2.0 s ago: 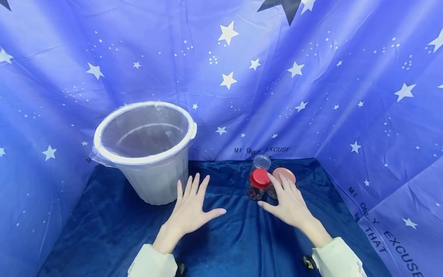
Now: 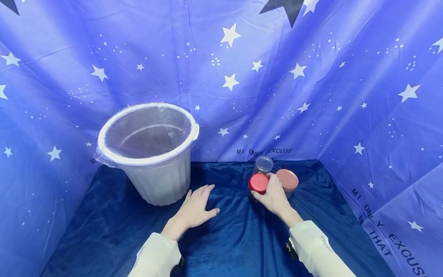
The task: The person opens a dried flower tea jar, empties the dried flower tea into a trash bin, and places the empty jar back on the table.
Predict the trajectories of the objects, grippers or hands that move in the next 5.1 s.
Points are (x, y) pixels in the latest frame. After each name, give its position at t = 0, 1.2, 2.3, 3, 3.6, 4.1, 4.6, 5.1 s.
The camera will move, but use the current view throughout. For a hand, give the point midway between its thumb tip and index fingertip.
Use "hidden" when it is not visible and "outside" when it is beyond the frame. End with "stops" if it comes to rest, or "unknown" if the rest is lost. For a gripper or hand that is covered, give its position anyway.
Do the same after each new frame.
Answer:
clear plastic flower tea jar: (258, 193) (249, 195) (239, 201) (239, 211) (233, 212) stops
red jar lid: (259, 182) (241, 188) (228, 196) (225, 210) (221, 209) (218, 210) (219, 212) (222, 210)
left hand: (222, 198) (225, 205) (233, 194) (236, 209) (231, 208) (226, 207) stops
right hand: (266, 184) (251, 191) (238, 200) (237, 212) (233, 217) (230, 219) (230, 224) (232, 223)

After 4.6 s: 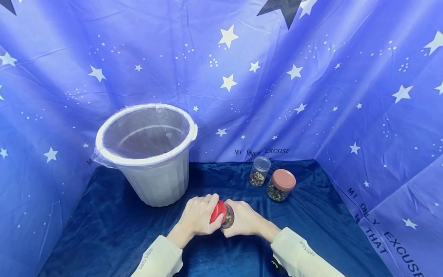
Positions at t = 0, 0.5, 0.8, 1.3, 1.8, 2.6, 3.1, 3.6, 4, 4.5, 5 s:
clear plastic flower tea jar: (228, 216) (230, 216) (230, 214) (228, 215) (229, 214) (232, 206) (232, 210) stops
right hand: (229, 223) (231, 223) (231, 219) (230, 219) (232, 216) (232, 211) (232, 216) stops

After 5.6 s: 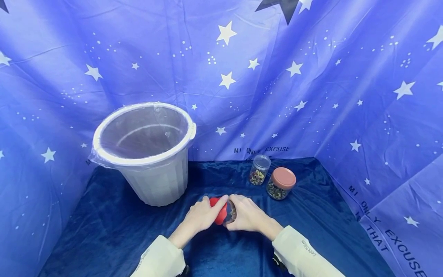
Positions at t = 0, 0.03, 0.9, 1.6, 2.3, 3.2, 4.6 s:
clear plastic flower tea jar: (230, 212) (230, 212) (234, 209) (235, 210) (234, 211) (233, 207) (234, 199)
red jar lid: (218, 211) (218, 211) (221, 207) (222, 209) (220, 209) (219, 204) (212, 195)
left hand: (222, 201) (222, 201) (232, 212) (230, 212) (231, 210) (230, 200) (221, 192)
right hand: (232, 215) (232, 215) (234, 213) (236, 214) (234, 215) (233, 211) (239, 203)

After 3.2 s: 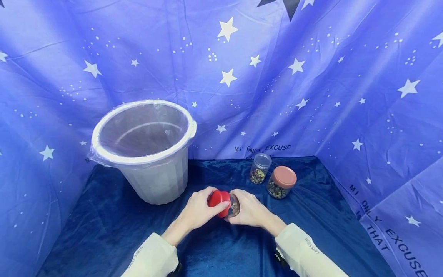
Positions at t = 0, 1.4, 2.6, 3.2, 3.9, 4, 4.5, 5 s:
red jar lid: (219, 203) (212, 194) (179, 207) (162, 214) (142, 212) (138, 213) (128, 212) (128, 212)
left hand: (230, 199) (221, 191) (187, 206) (168, 215) (146, 213) (142, 212) (131, 211) (134, 212)
right hand: (233, 210) (239, 202) (241, 204) (242, 205) (242, 208) stops

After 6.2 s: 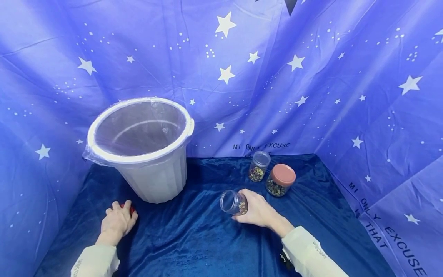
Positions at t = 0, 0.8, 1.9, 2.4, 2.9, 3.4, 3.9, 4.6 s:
clear plastic flower tea jar: (234, 203) (237, 194) (238, 189) (238, 189) (238, 185) (237, 186) (236, 189) (237, 180)
left hand: (136, 210) (136, 210) (106, 178) unknown
right hand: (241, 209) (242, 200) (243, 194) (244, 194) (244, 190) (243, 191) (242, 192) (242, 184)

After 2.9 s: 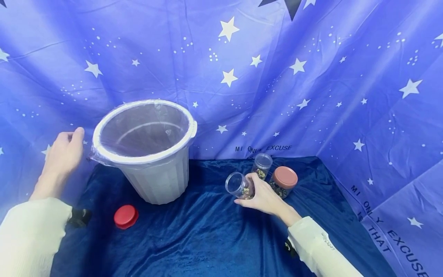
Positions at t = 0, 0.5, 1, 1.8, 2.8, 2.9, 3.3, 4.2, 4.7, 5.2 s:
clear plastic flower tea jar: (240, 187) (239, 188) (238, 190) (239, 181) (238, 153) (238, 150) (235, 138) (226, 110) (211, 105) (198, 110)
left hand: (79, 129) (95, 123) (104, 129) (98, 135) stops
right hand: (246, 192) (245, 192) (244, 194) (244, 186) (244, 159) (244, 156) (240, 142) (239, 113) (224, 107) (210, 109)

